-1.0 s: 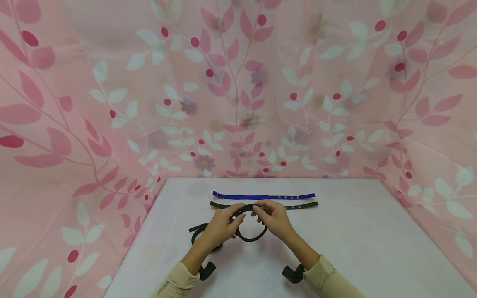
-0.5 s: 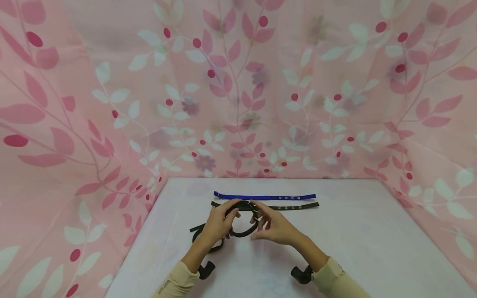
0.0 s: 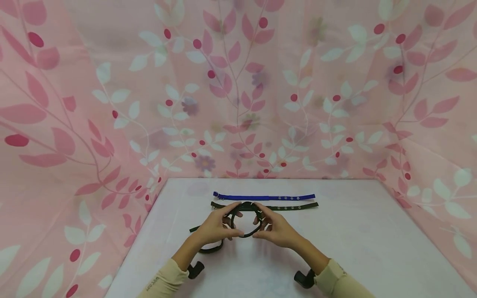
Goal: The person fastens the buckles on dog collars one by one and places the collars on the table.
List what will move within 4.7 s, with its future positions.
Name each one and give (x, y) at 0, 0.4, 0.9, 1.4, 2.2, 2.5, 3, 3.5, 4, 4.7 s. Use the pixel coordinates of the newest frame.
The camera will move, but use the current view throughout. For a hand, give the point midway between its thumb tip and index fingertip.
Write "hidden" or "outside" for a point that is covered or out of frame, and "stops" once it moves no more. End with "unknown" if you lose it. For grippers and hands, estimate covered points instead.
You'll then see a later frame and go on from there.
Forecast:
black dog collar: (245, 219) (243, 224) (241, 224) (240, 230) stops
left hand: (241, 218) (235, 225) (234, 226) (232, 232) (232, 231) (230, 219) (215, 208) (205, 201) (212, 205) (211, 213)
right hand: (250, 220) (248, 224) (245, 226) (244, 233) (248, 232) (252, 223) (271, 218) (290, 210) (296, 212) (300, 217)

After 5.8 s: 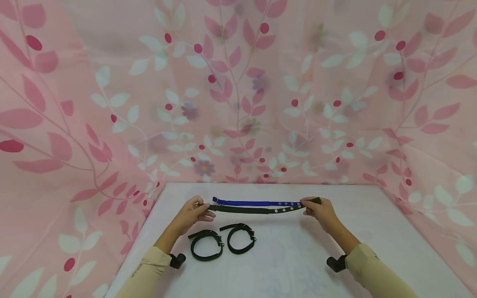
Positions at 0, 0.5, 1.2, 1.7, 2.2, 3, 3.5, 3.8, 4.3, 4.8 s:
olive green dog collar: (257, 211) (254, 208) (251, 225) (251, 224) (254, 231) (257, 242) (258, 241) (259, 241) (258, 247) (255, 247)
left hand: (203, 207) (207, 205) (209, 202) (205, 194) (206, 196) (220, 199) (227, 201) (233, 203) (242, 210) (246, 220)
right hand: (300, 202) (295, 205) (285, 206) (284, 201) (285, 204) (283, 208) (272, 203) (271, 206) (260, 215) (254, 218)

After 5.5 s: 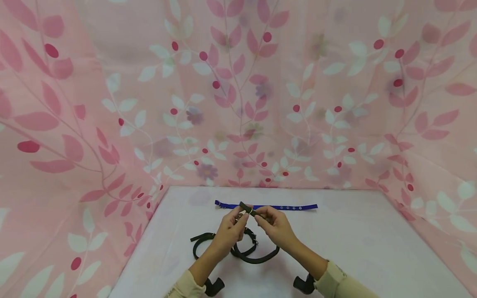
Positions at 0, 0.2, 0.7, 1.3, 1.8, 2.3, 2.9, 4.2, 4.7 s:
olive green dog collar: (256, 250) (256, 251) (251, 245) (252, 250) (251, 250) (247, 240) (245, 241) (252, 245) (250, 242)
left hand: (250, 213) (253, 214) (243, 209) (252, 221) (250, 217) (242, 209) (239, 208) (255, 234) (253, 225)
right hand: (253, 218) (251, 219) (254, 222) (250, 218) (249, 225) (251, 224) (248, 229) (258, 214) (263, 202)

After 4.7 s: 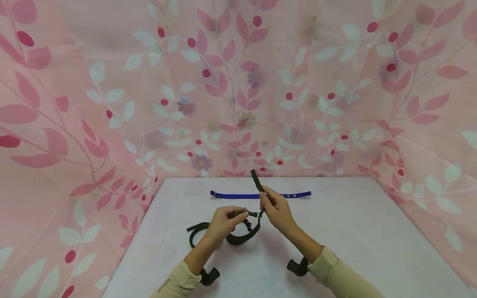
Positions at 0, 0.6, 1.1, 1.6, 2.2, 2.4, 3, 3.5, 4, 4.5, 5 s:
olive green dog collar: (244, 231) (250, 233) (251, 229) (243, 227) (237, 220) (237, 219) (236, 221) (236, 222) (238, 228) (239, 229) (243, 231)
left hand: (247, 215) (253, 220) (251, 210) (244, 209) (238, 208) (236, 208) (239, 211) (240, 214) (242, 213) (237, 207) (243, 215)
right hand: (256, 192) (252, 198) (254, 196) (254, 201) (251, 207) (249, 210) (248, 215) (245, 211) (243, 215) (245, 208) (238, 216)

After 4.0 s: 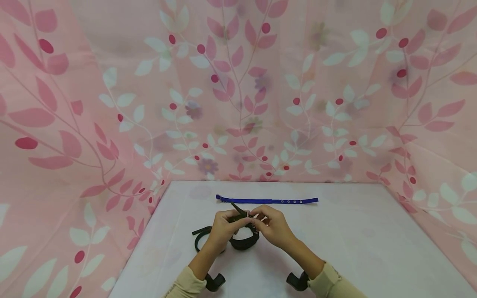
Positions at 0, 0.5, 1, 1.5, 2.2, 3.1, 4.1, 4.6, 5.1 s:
left hand: (248, 217) (243, 210) (249, 219) (246, 212) (239, 207) (239, 211) (241, 213) (246, 219) (251, 226)

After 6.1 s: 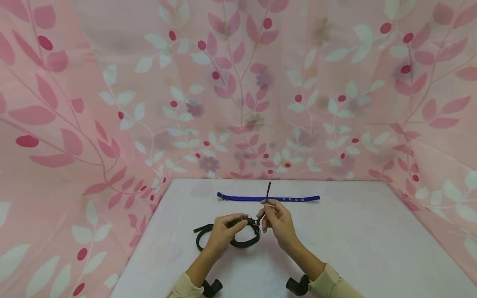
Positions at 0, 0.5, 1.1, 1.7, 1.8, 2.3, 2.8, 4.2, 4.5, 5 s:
right hand: (260, 205) (259, 208) (252, 221) (255, 225) (255, 226) (255, 228) (252, 229) (251, 224) (249, 224) (246, 218)

